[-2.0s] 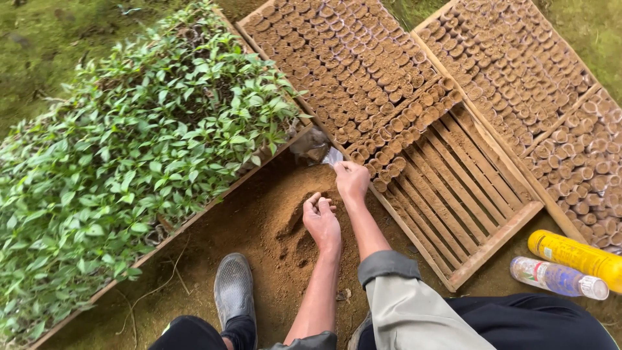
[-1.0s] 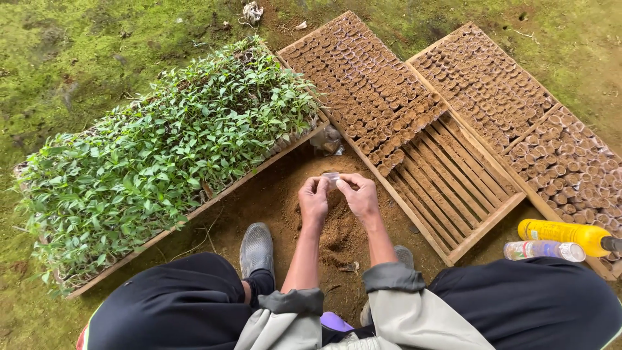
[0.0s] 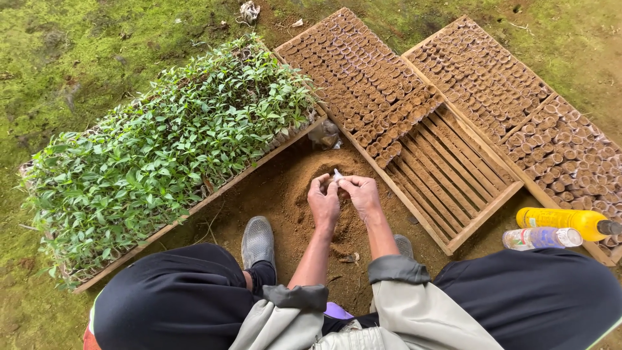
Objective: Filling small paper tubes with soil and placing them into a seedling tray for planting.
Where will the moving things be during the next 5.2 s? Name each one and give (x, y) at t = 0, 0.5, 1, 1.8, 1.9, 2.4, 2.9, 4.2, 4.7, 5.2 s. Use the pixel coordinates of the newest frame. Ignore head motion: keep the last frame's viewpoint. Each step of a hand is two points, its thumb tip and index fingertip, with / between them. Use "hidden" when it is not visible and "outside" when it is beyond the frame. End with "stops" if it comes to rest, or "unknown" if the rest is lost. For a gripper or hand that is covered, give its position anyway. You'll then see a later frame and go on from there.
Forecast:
small white paper tube: (336, 177) (335, 176) (324, 178) (327, 183) (327, 183) (335, 185) (328, 191) (305, 189) (315, 186) (315, 189)
left hand: (334, 184)/(329, 175) (332, 181)/(325, 180) (325, 181)/(324, 183) (327, 190)/(326, 191) (327, 190)/(326, 191) (333, 192)/(334, 192) (323, 181)/(324, 183) (294, 183)/(298, 182) (304, 179)/(307, 177) (303, 182)/(307, 181)
right hand: (337, 180)/(336, 178) (339, 179)/(336, 178) (328, 180)/(327, 178) (332, 187)/(332, 187) (332, 188)/(331, 187) (339, 189)/(338, 189) (332, 189)/(332, 190) (323, 209)/(322, 204) (319, 185)/(326, 185) (326, 188)/(327, 185)

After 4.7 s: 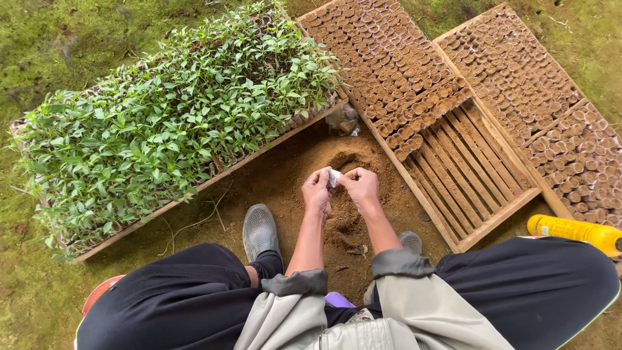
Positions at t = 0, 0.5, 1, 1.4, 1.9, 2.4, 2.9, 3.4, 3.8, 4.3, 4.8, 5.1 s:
left hand: (323, 169)/(326, 167) (321, 173)/(325, 171) (324, 172)/(327, 170) (323, 173)/(326, 171) (323, 173)/(328, 174) (324, 178)/(326, 180) (330, 177)/(330, 178) (339, 173)/(341, 173) (329, 180)/(341, 182) (337, 176)/(340, 176) (338, 170)/(342, 167) (337, 167)/(341, 165)
right hand: (339, 177)/(345, 177) (346, 182)/(347, 179) (344, 176)/(343, 173) (345, 177)/(344, 172) (349, 179)/(344, 171) (341, 191)/(339, 187) (340, 191)/(337, 188) (344, 184)/(343, 184) (345, 180)/(346, 180) (346, 187)/(346, 185) (356, 183)/(355, 173) (363, 190)/(365, 182)

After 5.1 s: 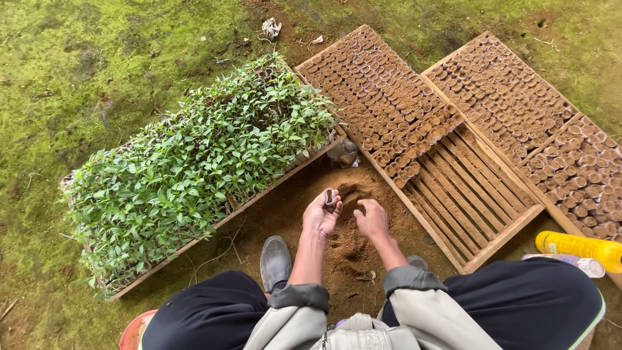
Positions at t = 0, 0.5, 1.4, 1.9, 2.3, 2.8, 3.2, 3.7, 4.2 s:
right hand: (354, 212)/(356, 204) (334, 240)/(343, 222) (339, 189)/(338, 182) (334, 195)/(328, 185) (332, 202)/(328, 200) (330, 204)/(327, 199) (345, 196)/(349, 190) (338, 226)/(339, 212) (340, 223)/(339, 220)

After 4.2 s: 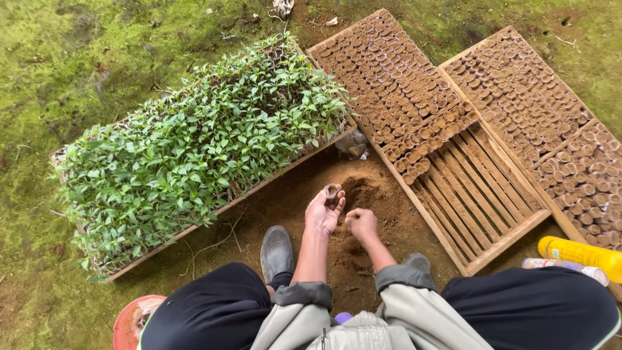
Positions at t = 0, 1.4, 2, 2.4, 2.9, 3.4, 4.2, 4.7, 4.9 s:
right hand: (343, 222)/(344, 219) (346, 194)/(342, 187) (350, 201)/(339, 194) (341, 203)/(337, 199) (352, 203)/(351, 196) (347, 234)/(346, 230) (344, 193)/(342, 187) (341, 190)/(344, 183) (334, 194)/(341, 186)

